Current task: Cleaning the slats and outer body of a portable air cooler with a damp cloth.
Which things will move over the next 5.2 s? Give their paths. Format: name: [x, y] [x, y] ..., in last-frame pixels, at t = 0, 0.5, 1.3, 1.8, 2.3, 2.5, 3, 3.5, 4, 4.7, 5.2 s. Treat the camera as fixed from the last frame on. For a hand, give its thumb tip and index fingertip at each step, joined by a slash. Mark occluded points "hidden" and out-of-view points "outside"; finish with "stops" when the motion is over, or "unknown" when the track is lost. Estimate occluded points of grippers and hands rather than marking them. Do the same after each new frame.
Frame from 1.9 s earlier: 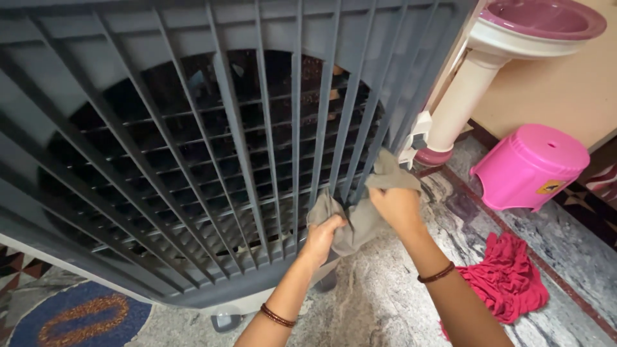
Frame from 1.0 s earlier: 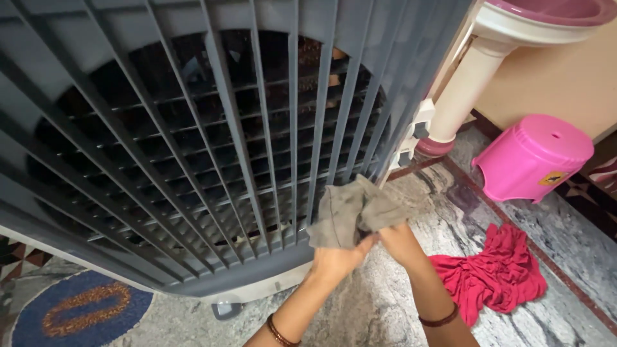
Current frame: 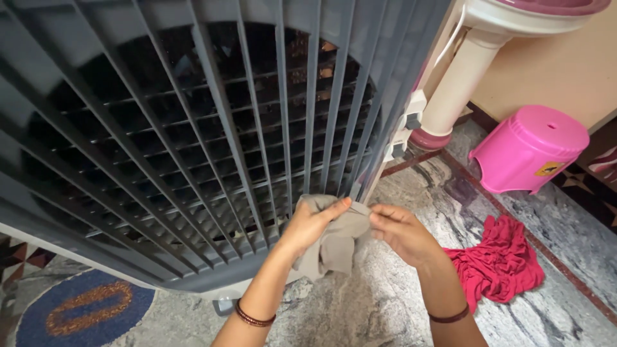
grey cleaning cloth: [335, 237] [344, 237] [342, 205] [328, 200] [301, 193] [292, 195] [310, 206] [313, 204] [304, 195] [300, 188] [288, 195]
left hand: [348, 201]/[348, 215] [343, 197]/[336, 218] [334, 198]/[330, 181] [317, 192]/[302, 169] [305, 196]/[287, 164] [304, 192]/[283, 170] [304, 171]/[297, 175] [285, 196]/[273, 170] [296, 161]/[270, 185] [265, 124]/[278, 153] [264, 169]/[237, 145]
right hand: [375, 216]/[368, 216] [372, 216]/[350, 212] [346, 160]/[354, 138] [344, 167]/[357, 139] [331, 187]/[338, 156] [316, 188]/[328, 157] [303, 174]/[292, 149] [350, 170]/[355, 142] [320, 152]/[319, 133] [314, 150]/[295, 132] [299, 166]/[308, 134]

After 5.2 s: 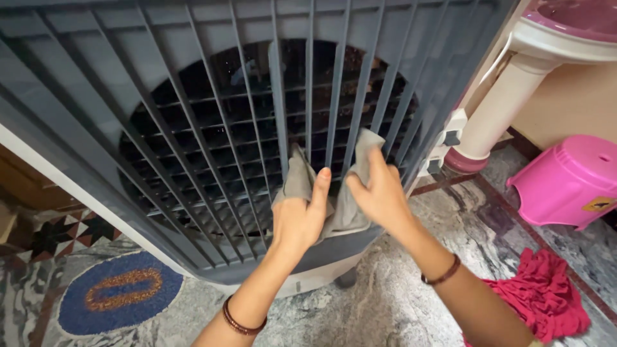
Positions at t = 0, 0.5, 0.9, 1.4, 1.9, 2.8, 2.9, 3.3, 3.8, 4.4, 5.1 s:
grey cleaning cloth: [339, 200] [345, 199] [337, 207] [361, 186] [376, 186] [352, 184] [348, 188] [348, 180] [349, 184] [343, 186] [354, 209]
left hand: [325, 173]/[299, 150] [321, 145]/[322, 147] [324, 172]/[314, 154] [377, 185]/[350, 148] [380, 169]/[345, 139] [346, 154]/[298, 114] [343, 156]/[302, 140] [342, 145]/[335, 128] [329, 157]/[307, 124] [338, 144]/[338, 153] [315, 201]/[304, 165]
right hand: [351, 175]/[363, 147] [344, 169]/[332, 147] [357, 187]/[370, 163] [391, 165]/[405, 143] [390, 159]/[404, 128] [377, 150]/[391, 115] [373, 147]/[387, 110] [371, 144]/[355, 119] [374, 147]/[386, 110] [349, 147]/[335, 123] [394, 175]/[402, 150]

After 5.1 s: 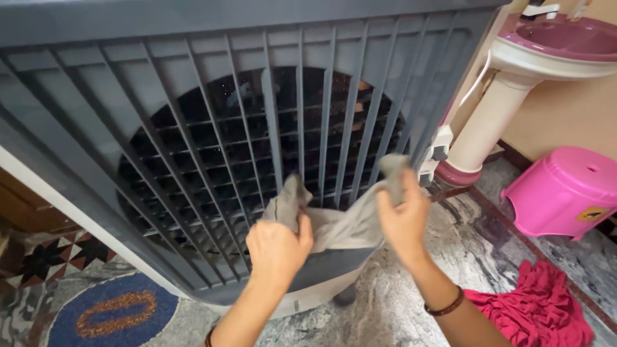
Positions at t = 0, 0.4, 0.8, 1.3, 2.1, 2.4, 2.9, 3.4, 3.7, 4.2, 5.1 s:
grey cleaning cloth: [342, 220] [360, 177] [364, 182] [371, 185] [286, 205] [275, 196] [234, 219] [222, 215] [215, 255] [204, 241] [232, 254]
left hand: [304, 213]/[293, 177] [367, 177]/[350, 192] [360, 167]/[340, 178] [367, 153]/[357, 123] [275, 180]/[242, 144] [277, 187]/[264, 180] [213, 196]/[192, 180] [211, 190]/[206, 160] [183, 236]/[170, 218] [205, 242]/[186, 213] [181, 251]/[165, 229]
right hand: [381, 186]/[388, 162] [390, 158]/[399, 134] [389, 152]/[400, 128] [380, 147]/[373, 115] [288, 174]/[296, 134] [283, 180]/[293, 141] [246, 185]/[256, 145] [222, 186]/[220, 146] [249, 222]/[258, 204] [217, 225]/[239, 196] [272, 240]/[279, 221]

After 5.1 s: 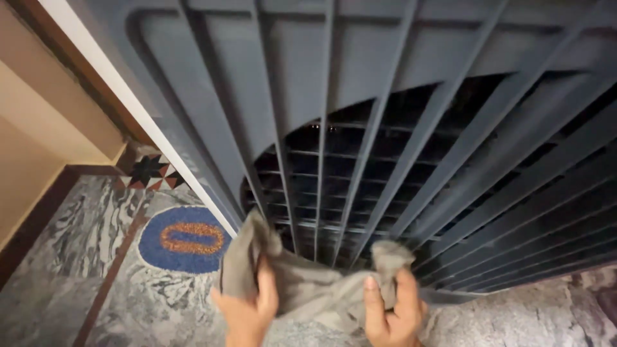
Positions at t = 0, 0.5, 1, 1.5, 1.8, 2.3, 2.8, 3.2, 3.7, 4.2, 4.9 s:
grey cleaning cloth: [313, 284] [291, 254] [269, 288] [275, 272] [268, 282] [323, 322] [318, 305] [317, 317] [318, 335] [261, 303] [270, 303]
left hand: [259, 260]/[250, 231] [256, 227]/[250, 195] [241, 263]/[235, 242] [272, 238]/[254, 240] [265, 246]/[277, 228] [281, 297]/[262, 266] [268, 274]/[272, 258] [263, 282]/[268, 266] [266, 297]/[267, 281] [254, 276]/[242, 266] [262, 259]/[253, 252]
right hand: [362, 280]/[379, 259] [336, 239]/[356, 198] [313, 285]/[325, 260] [296, 246]/[316, 218] [293, 258]/[304, 228] [386, 297]/[408, 289] [386, 281]/[399, 277] [385, 295]/[398, 290] [385, 319]/[398, 306] [281, 279]/[312, 249] [279, 279]/[285, 247]

